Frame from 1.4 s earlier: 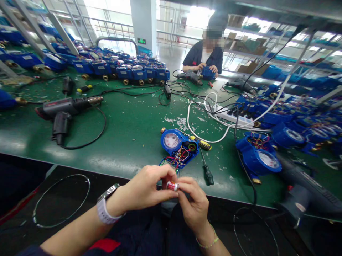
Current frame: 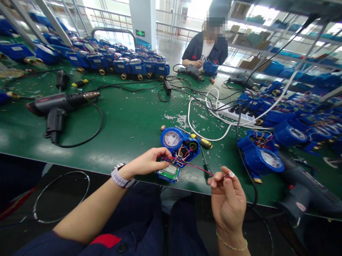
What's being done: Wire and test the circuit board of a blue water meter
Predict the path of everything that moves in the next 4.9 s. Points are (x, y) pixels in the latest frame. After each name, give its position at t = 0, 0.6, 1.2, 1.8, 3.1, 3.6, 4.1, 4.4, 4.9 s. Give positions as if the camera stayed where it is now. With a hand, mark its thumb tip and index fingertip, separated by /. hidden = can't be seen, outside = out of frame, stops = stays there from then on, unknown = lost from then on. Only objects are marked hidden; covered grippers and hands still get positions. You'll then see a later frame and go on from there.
green LCD circuit board in blue frame: (169, 171) (167, 172) (171, 176) (168, 169) hidden hidden hidden (178, 169) (178, 169)
small red and white wired component: (228, 175) (228, 170) (219, 178) (218, 175) (199, 155) (183, 146) (184, 144) hidden hidden
left hand: (170, 165)/(170, 161) (170, 162)/(173, 158) (181, 168)/(178, 160) (169, 154)/(167, 156) (171, 165)/(176, 140) (168, 157)/(172, 135) (167, 154)/(170, 147) (171, 142)/(170, 132) (178, 141)/(179, 128)
right hand: (226, 178)/(224, 170) (226, 171)/(223, 163) (221, 181)/(213, 172) (221, 178)/(215, 170) (202, 158)/(201, 151) (183, 149)/(182, 145) (187, 147)/(184, 145) (191, 145)/(188, 144) (192, 140)/(191, 143)

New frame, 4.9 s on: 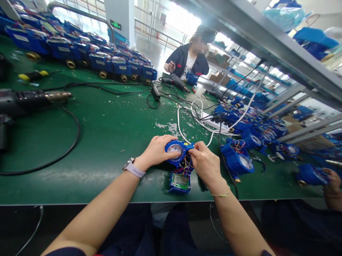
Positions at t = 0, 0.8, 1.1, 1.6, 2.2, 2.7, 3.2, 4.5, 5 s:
left hand: (178, 154)/(178, 140) (178, 152)/(179, 140) (178, 152)/(179, 140) (178, 152)/(178, 139) (178, 152)/(178, 139) (178, 153)/(178, 140) (179, 153)/(179, 140) (176, 179)/(173, 170) (183, 182)/(179, 176)
right hand: (191, 152)/(190, 154) (190, 150)/(186, 146) (191, 152)/(185, 145) (191, 151)/(192, 143) (193, 152)/(190, 152) (192, 155)/(188, 154) (192, 152)/(187, 148) (189, 191)/(193, 180) (191, 190)/(186, 177)

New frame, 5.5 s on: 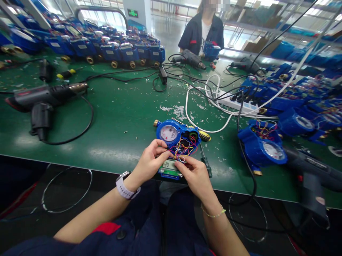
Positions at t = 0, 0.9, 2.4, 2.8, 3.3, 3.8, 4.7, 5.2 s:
green LCD circuit board in blue frame: (170, 169) (169, 164) (169, 170) (185, 163) (185, 164) (181, 173) (170, 173) (172, 176)
left hand: (170, 152)/(166, 149) (173, 155)/(172, 151) (181, 158)/(173, 160) (185, 137)/(174, 146) (186, 147)/(187, 147) (164, 138)/(170, 138) (174, 144)/(167, 153) (177, 148)/(186, 136)
right hand: (176, 162)/(173, 159) (176, 165)/(170, 154) (173, 166)/(177, 175) (190, 155)/(193, 166) (190, 154)/(190, 167) (186, 168)/(190, 178) (169, 173)/(174, 180) (179, 174)/(180, 182)

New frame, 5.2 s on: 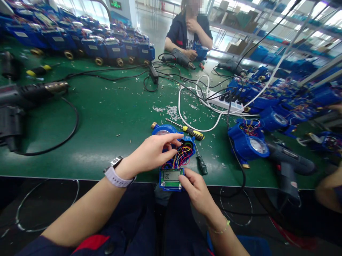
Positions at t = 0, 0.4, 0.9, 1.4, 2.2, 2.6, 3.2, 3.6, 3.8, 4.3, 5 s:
green LCD circuit board in blue frame: (172, 178) (175, 180) (178, 179) (177, 179) (176, 179) (174, 179) (172, 179) (174, 176) (176, 174) (177, 175) (174, 170)
left hand: (175, 150)/(184, 138) (167, 152)/(182, 142) (167, 165)/(176, 158) (165, 166)/(174, 161) (169, 155)/(175, 155) (167, 169)/(168, 162) (176, 169)/(171, 170) (182, 164)/(174, 165) (189, 168)/(182, 163) (194, 164)/(179, 164) (179, 152)/(173, 159)
right hand: (179, 175)/(179, 183) (182, 175)/(178, 181) (185, 175)/(184, 182) (185, 174)/(181, 181) (184, 173)/(176, 179) (183, 175)/(176, 180) (178, 179)/(176, 180) (181, 175)/(183, 179) (183, 173)/(184, 177) (184, 173)/(187, 180) (182, 168)/(184, 176)

